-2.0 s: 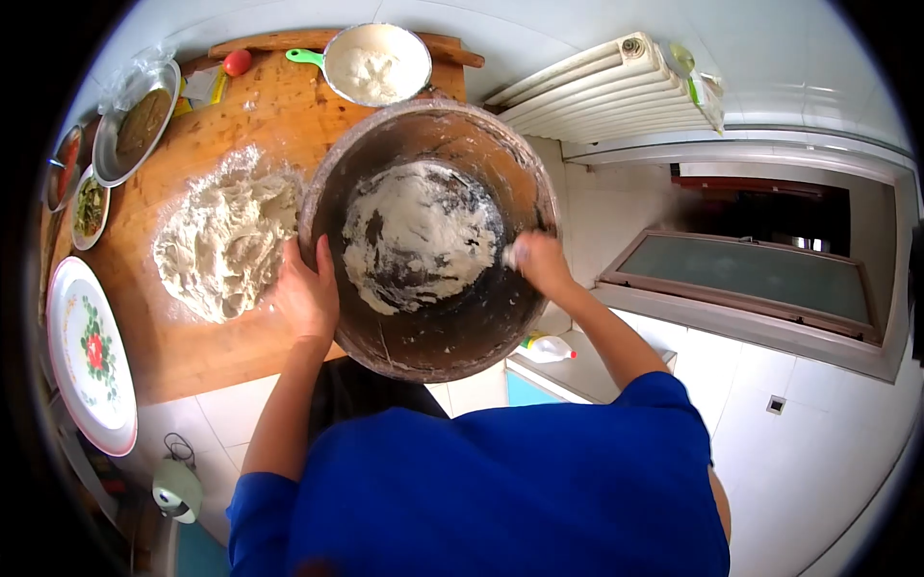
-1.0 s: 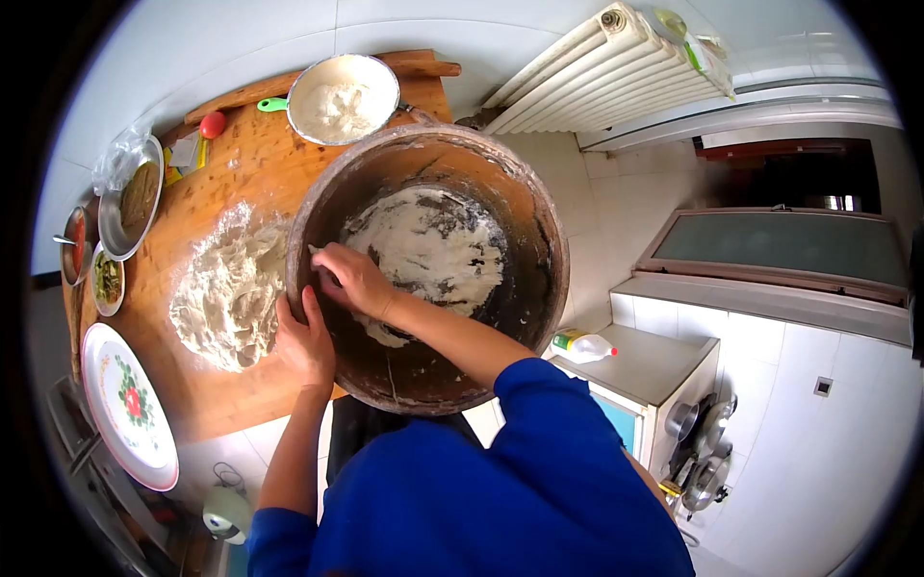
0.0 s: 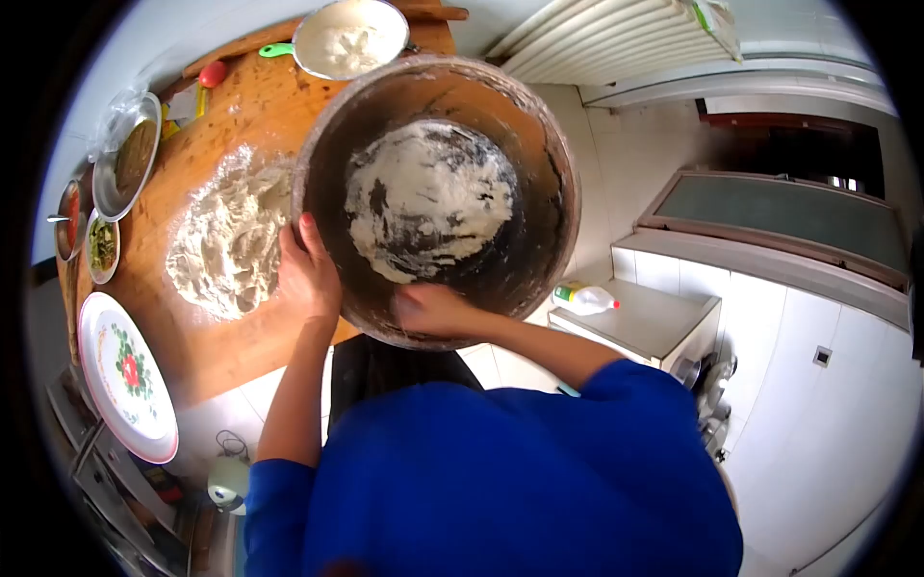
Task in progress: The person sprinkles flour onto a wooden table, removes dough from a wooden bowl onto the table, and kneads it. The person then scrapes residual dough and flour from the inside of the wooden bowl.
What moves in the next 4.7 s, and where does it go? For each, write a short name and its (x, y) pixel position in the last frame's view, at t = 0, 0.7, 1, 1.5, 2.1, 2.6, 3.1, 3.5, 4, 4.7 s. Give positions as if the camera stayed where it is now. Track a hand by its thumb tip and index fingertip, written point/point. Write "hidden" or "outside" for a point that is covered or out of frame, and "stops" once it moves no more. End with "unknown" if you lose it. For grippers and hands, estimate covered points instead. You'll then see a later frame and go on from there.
small clump of dough scraps: hidden hidden (489, 254) (381, 282) (371, 144) hidden hidden hidden hidden (493, 192)
right hand: (418, 316)/(419, 305) (480, 306)/(481, 299) (486, 266)/(490, 256) (382, 292)/(378, 279) (373, 144)/(375, 132) (402, 272)/(384, 268) (417, 231)/(404, 206) (421, 161)/(409, 138) (473, 186)/(468, 163) (496, 203)/(494, 191)

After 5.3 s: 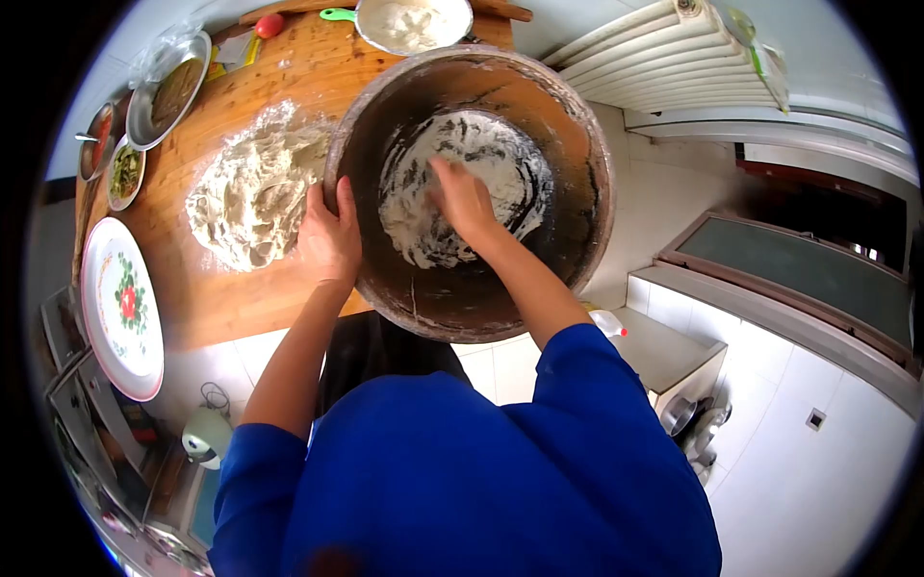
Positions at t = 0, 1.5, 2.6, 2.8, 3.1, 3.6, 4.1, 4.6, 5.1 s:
small clump of dough scraps: hidden (526, 154) (471, 224) (363, 178) (244, 201) hidden hidden hidden hidden
left hand: (344, 179)/(331, 194) (345, 178)/(328, 192) (343, 180)/(326, 193) (344, 181)/(329, 193) (337, 209)/(332, 202) (184, 288)/(183, 288) (185, 278)/(179, 276) stops
right hand: (439, 185)/(439, 173) (522, 182)/(516, 164) (476, 237)/(484, 214) (390, 195)/(392, 160) (248, 210)/(231, 179) (256, 156)/(231, 145) (406, 36)/(426, 18) (251, 129)/(250, 118) (202, 223)/(197, 211)

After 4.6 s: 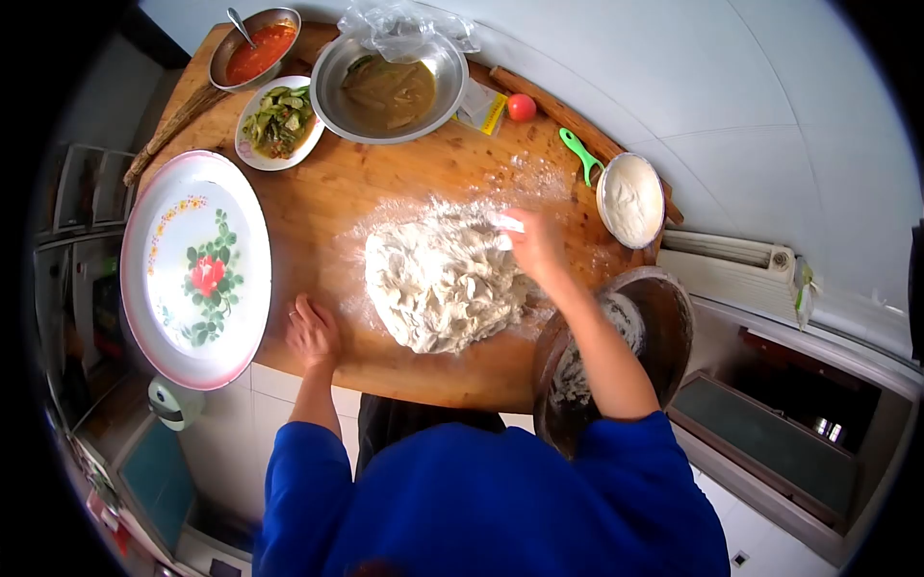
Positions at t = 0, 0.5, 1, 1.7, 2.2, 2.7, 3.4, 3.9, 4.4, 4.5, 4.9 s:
large lump of dough: (440, 281) (440, 281) (448, 278) (416, 277) (429, 276) (392, 300) (413, 276) (435, 305) (415, 300) (416, 296) (460, 292)
right hand: (502, 238)/(499, 221) (432, 310)/(426, 291) (504, 347)/(510, 329) (413, 315)/(435, 278) (500, 220)/(505, 215) (443, 323)/(435, 300) (389, 197)/(396, 198) (459, 345)/(454, 336) (417, 278)/(406, 276) (348, 256)/(350, 255) (474, 331)/(475, 315)

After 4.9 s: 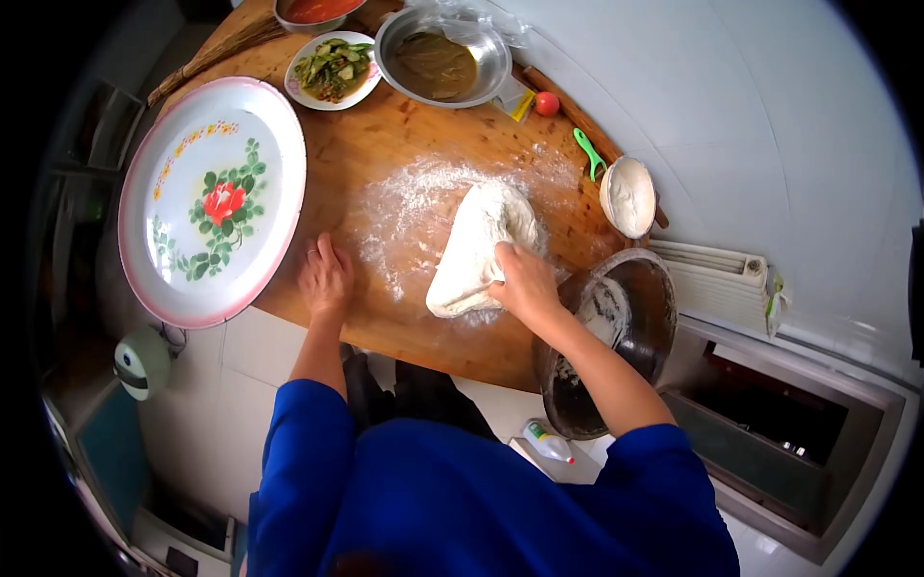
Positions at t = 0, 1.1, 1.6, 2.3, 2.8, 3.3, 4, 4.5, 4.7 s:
large lump of dough: (484, 250) (465, 239) (494, 242) (481, 240) stops
left hand: (334, 247)/(327, 235) (486, 177)/(454, 157) (466, 259)/(474, 240) (563, 267)/(568, 247) (610, 334)/(603, 343) (606, 319)/(608, 335) (608, 345)/(611, 335) (593, 340)/(592, 335) (593, 336)/(592, 333)
right hand: (499, 282)/(502, 267) (523, 177)/(528, 174) (493, 284)/(513, 260) (630, 356)/(631, 349) (623, 359)/(615, 339) (613, 362)/(620, 346) (600, 375)/(605, 366) (659, 250)/(660, 245) (641, 246)/(642, 237)

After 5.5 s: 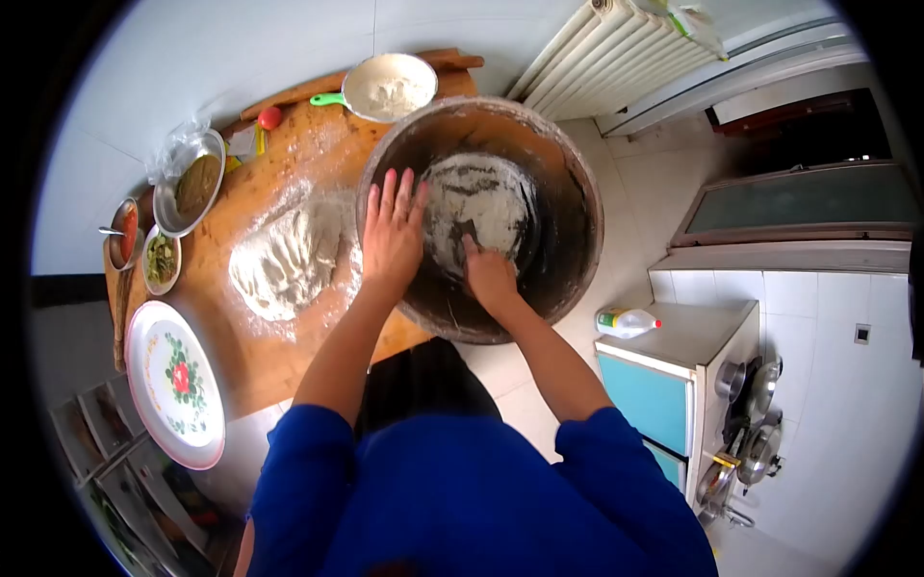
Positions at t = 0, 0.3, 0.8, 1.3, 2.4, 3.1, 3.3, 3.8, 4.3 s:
metal scraper with wooden handle: (468, 239) (479, 255) (503, 204) (474, 219) (519, 219) (520, 207) (500, 180) (465, 175) (501, 208)
left hand: (412, 218)/(421, 180) (480, 253)/(484, 275) (503, 211)/(510, 238) (462, 225)/(477, 243) (539, 222)/(543, 235) (430, 265)/(421, 245) (419, 274)/(407, 256) (416, 276)/(403, 262) (415, 278)/(401, 265)
right hand: (474, 258)/(471, 239) (469, 284)/(473, 272) (492, 250)/(493, 250) (469, 258)/(469, 252) (526, 242)/(524, 220) (525, 225)/(511, 208) (508, 193)/(490, 171) (480, 185)/(460, 171) (510, 210)/(486, 202)

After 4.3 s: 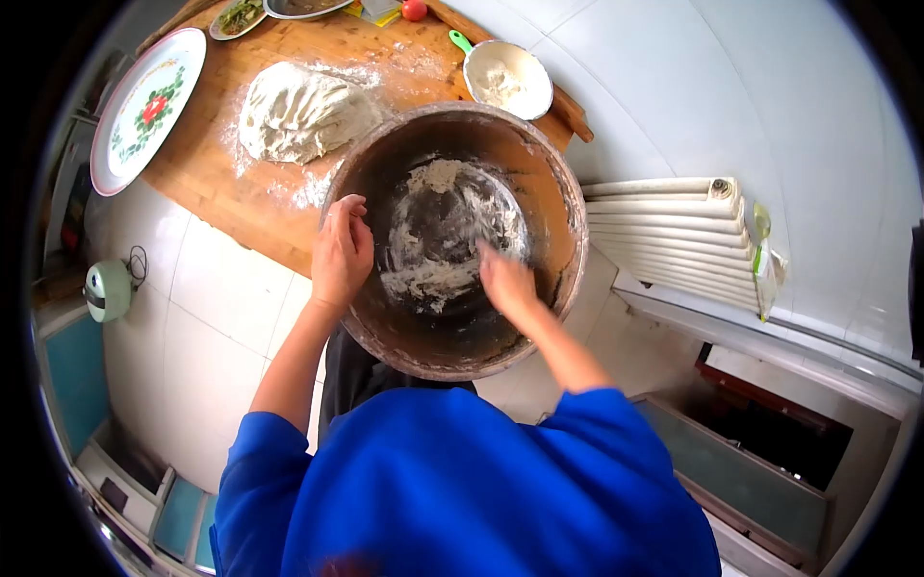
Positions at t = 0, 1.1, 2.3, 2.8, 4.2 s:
large brown wooden bowl: (453, 241) (457, 248) (456, 253) (458, 255) (463, 268)
metal scraper with wooden handle: (481, 245) (479, 281) (434, 273) (494, 253) (487, 298)
left hand: (359, 222)/(360, 200) (454, 248)/(463, 254) (382, 248)/(376, 248) (386, 256)/(371, 261) (406, 223)/(411, 220)
right hand: (487, 258)/(477, 234) (476, 301)/(489, 281) (446, 288)/(433, 258) (492, 264)/(498, 248) (503, 298)/(485, 316)

